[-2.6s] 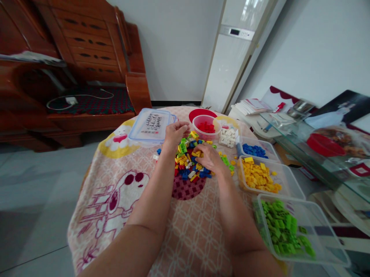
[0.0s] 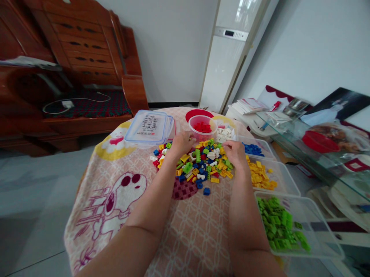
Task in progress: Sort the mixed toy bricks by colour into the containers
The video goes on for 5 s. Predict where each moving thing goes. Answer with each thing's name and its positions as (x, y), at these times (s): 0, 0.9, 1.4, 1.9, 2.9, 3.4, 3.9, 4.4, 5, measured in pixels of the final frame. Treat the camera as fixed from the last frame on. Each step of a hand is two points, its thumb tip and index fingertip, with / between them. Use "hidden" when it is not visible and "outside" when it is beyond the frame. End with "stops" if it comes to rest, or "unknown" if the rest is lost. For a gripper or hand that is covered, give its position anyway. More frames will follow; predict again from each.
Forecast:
small white brick: hidden hidden hidden hidden hidden (215, 154) (224, 143) hidden hidden
right hand: (225, 147)/(220, 148) (222, 152)/(219, 156) (230, 142)/(231, 141) (233, 140)/(235, 137) (215, 152)/(216, 152) (215, 154)/(215, 153) (222, 141)/(222, 139) (225, 138)/(227, 134) (209, 155)/(208, 151)

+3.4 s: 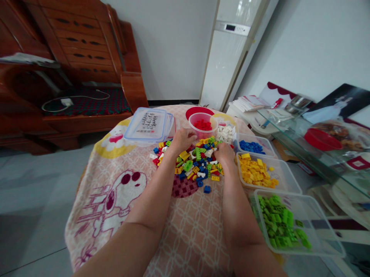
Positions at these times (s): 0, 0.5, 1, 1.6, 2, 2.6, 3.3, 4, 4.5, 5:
small white brick: (216, 152) (224, 141) hidden hidden hidden hidden hidden hidden hidden hidden
right hand: (216, 152)/(216, 151) (223, 139)/(223, 137) (226, 135)/(227, 131) (210, 152)/(209, 149) (227, 137)/(232, 130) (222, 138)/(222, 135) (213, 156)/(211, 153) (228, 134)/(233, 126) (189, 161)/(186, 155) (190, 160)/(189, 157)

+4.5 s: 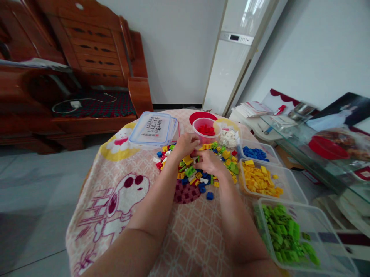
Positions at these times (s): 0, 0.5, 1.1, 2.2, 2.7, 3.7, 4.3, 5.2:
small white brick: (196, 158) (196, 159) (231, 142) hidden hidden hidden hidden hidden
left hand: (198, 142)/(200, 143) (197, 142)/(199, 143) (198, 142)/(200, 143) (188, 136)/(191, 134) (186, 136)/(188, 135) (192, 138)/(193, 138) stops
right hand: (193, 166)/(189, 160) (194, 164)/(192, 162) (229, 142)/(232, 138) (176, 170)/(171, 169) (205, 163)/(199, 163) (226, 156)/(224, 157) (224, 160)/(222, 165) (215, 151)/(214, 151)

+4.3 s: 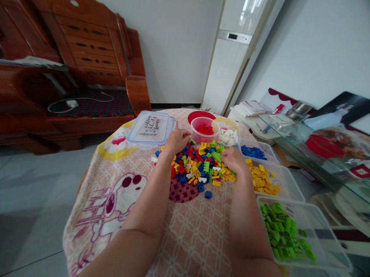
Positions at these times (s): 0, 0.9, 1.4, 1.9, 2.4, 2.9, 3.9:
small blue brick: hidden (212, 150) (232, 143) (238, 149) hidden hidden hidden
right hand: (222, 159)/(221, 164) (213, 150)/(213, 151) (230, 146)/(231, 144) (239, 146)/(238, 143) (222, 159)/(223, 160) (221, 159)/(222, 157) (243, 146)/(241, 148)

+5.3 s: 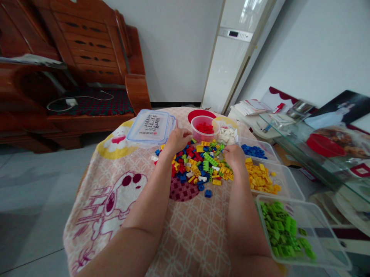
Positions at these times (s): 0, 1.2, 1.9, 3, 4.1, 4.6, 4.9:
right hand: (224, 151)/(223, 153) (213, 155)/(211, 155) (214, 156)/(211, 157) (215, 159)/(211, 157) (246, 144)/(245, 141) (213, 153)/(209, 151) (217, 156)/(210, 155)

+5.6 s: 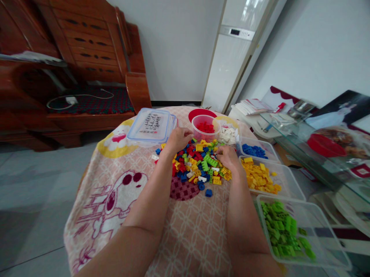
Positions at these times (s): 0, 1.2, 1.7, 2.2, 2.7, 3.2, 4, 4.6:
left hand: (192, 136)/(194, 136) (192, 136)/(194, 136) (192, 136)/(194, 137) (192, 136)/(194, 137) (192, 136)/(194, 137) (192, 136)/(194, 137) (195, 140)/(197, 140) (200, 150)/(203, 143)
right hand: (218, 156)/(215, 156) (225, 145)/(223, 145) (212, 153)/(211, 152) unknown

